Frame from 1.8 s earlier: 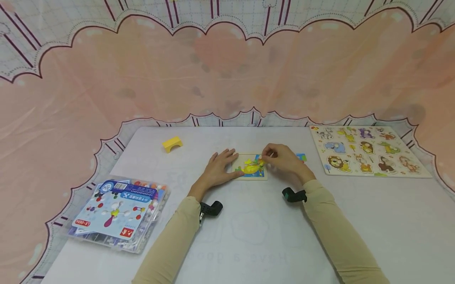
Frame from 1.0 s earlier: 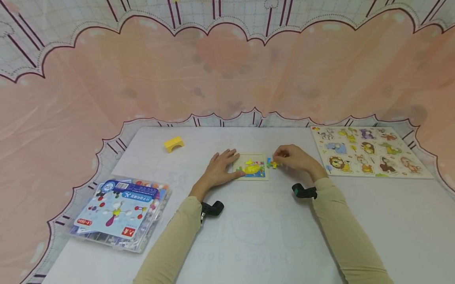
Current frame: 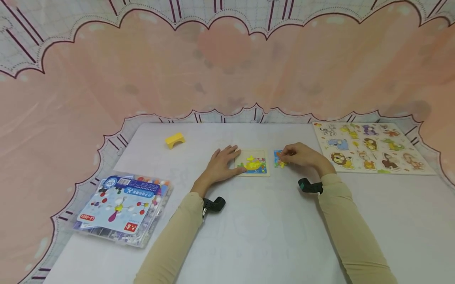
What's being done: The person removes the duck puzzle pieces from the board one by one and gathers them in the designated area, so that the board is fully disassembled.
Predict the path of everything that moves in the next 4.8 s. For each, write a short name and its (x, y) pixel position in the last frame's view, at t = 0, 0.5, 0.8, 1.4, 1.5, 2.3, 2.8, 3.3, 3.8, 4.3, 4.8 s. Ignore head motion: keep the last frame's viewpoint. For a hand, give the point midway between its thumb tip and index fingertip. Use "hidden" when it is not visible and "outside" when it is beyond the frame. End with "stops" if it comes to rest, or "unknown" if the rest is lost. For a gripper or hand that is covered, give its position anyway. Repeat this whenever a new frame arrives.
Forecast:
right hand: (276, 159) (276, 159) (274, 159) (259, 159) (258, 159) (252, 159) stops

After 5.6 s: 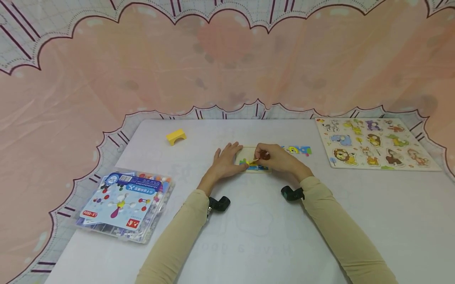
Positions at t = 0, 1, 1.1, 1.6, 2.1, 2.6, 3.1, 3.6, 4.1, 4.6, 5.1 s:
yellow cross-shaped duck puzzle piece: (254, 160) (253, 156) (254, 155) (254, 157) (254, 159) (254, 155) (262, 147) (265, 147) (273, 148) (282, 150) (287, 153)
right hand: (252, 160) (251, 155) (251, 154) (251, 157) (250, 159) (250, 155) (259, 148) (263, 144) (270, 143) (278, 144) (284, 145)

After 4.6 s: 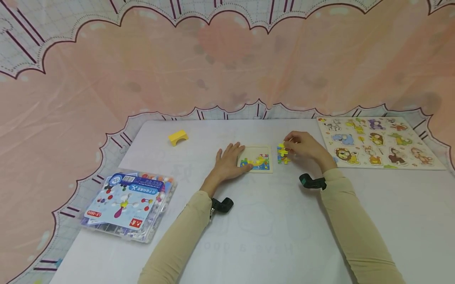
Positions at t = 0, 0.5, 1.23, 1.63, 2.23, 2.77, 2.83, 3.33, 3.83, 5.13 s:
yellow cross-shaped duck puzzle piece: (283, 150) (289, 152) (295, 157) (296, 159) stops
right hand: (279, 144) (285, 145) (291, 150) (290, 152) (291, 154) (290, 154) (291, 154) (291, 153) (291, 153) (275, 151)

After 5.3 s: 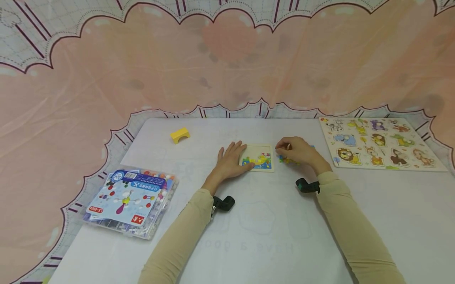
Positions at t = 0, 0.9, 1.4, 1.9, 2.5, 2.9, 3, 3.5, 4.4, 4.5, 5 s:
multicolored duck tail puzzle piece: (266, 159) (266, 158) (265, 157) (265, 156) (267, 155) (270, 154) (271, 154) (282, 152) (299, 151) (301, 152) (307, 155)
right hand: (272, 151) (263, 156) (263, 154) (263, 153) (266, 151) (269, 150) (270, 150) (279, 148) (294, 150) (295, 150) (300, 151)

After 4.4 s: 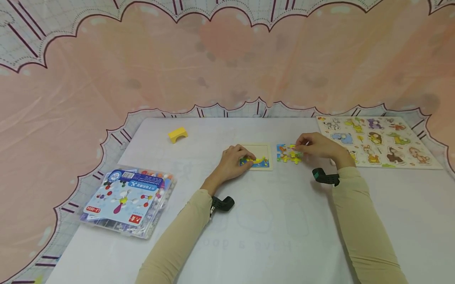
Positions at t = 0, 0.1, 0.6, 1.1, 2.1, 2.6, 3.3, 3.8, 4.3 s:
multicolored duck tail puzzle piece: (296, 150) (299, 151) (304, 153) (309, 156) stops
left hand: (249, 162) (249, 161) (249, 161) (249, 161) (248, 157) (246, 146) stops
right hand: (291, 149) (292, 149) (298, 150) (304, 151) (305, 154) (279, 150) (245, 160) (242, 163) (243, 163)

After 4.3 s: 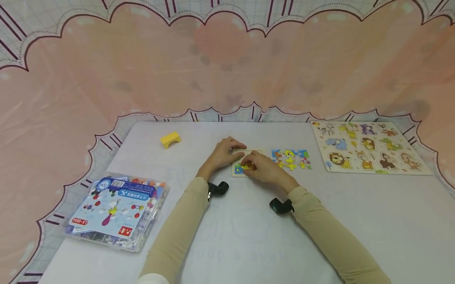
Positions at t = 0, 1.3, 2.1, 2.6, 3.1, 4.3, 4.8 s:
blue and green duck puzzle corner piece: (240, 170) (240, 168) (243, 164) (256, 161) (264, 167) (279, 175) (279, 176)
right hand: (238, 169) (237, 165) (240, 158) (253, 154) (260, 159) (273, 171) (272, 172)

